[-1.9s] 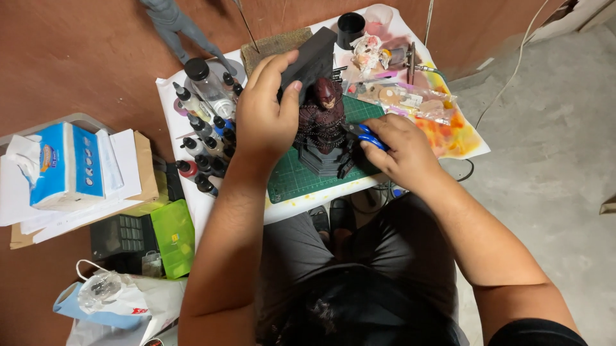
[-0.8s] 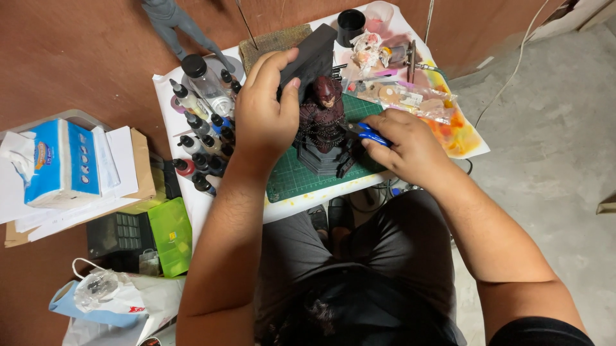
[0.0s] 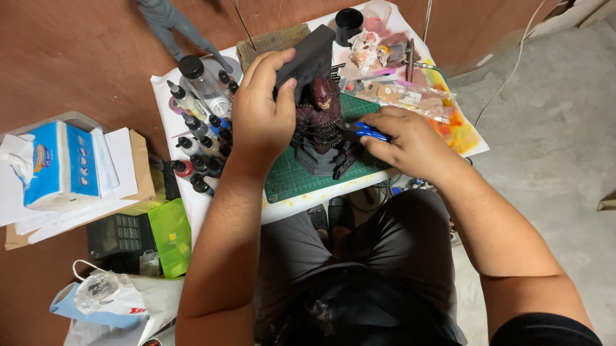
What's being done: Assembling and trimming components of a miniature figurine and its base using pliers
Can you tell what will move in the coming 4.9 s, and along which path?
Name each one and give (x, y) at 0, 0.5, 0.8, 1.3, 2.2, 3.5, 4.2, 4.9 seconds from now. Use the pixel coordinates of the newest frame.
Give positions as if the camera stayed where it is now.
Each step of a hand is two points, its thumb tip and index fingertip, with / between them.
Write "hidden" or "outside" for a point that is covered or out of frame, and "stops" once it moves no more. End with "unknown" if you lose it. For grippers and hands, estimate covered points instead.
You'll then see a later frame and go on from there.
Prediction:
blue-handled pliers: (365, 131) (366, 129) (364, 129) (365, 130) (357, 138) (354, 142) stops
left hand: (285, 84)/(292, 54) (285, 83)/(292, 54) (284, 82)/(293, 54) (285, 83)/(292, 54) (283, 83)/(291, 55) (329, 130)/(325, 130) (332, 130)/(324, 123) (324, 123)/(329, 133)
right hand: (364, 141)/(359, 122) (364, 139)/(358, 121) (363, 139)/(358, 122) (363, 140)/(357, 123) (355, 145)/(358, 124) (348, 146)/(356, 126) stops

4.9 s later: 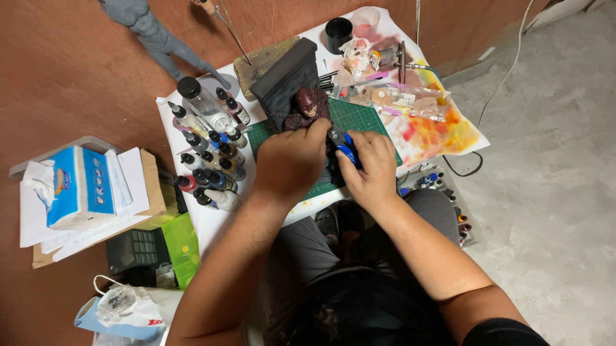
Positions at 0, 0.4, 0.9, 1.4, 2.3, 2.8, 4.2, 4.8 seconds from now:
left hand: (314, 131)/(320, 140) (311, 131)/(317, 145) (307, 130)/(317, 148) (310, 129)/(317, 130) (321, 153)/(321, 133) (326, 153)/(324, 132) (317, 127)/(323, 143) (314, 123)/(319, 143)

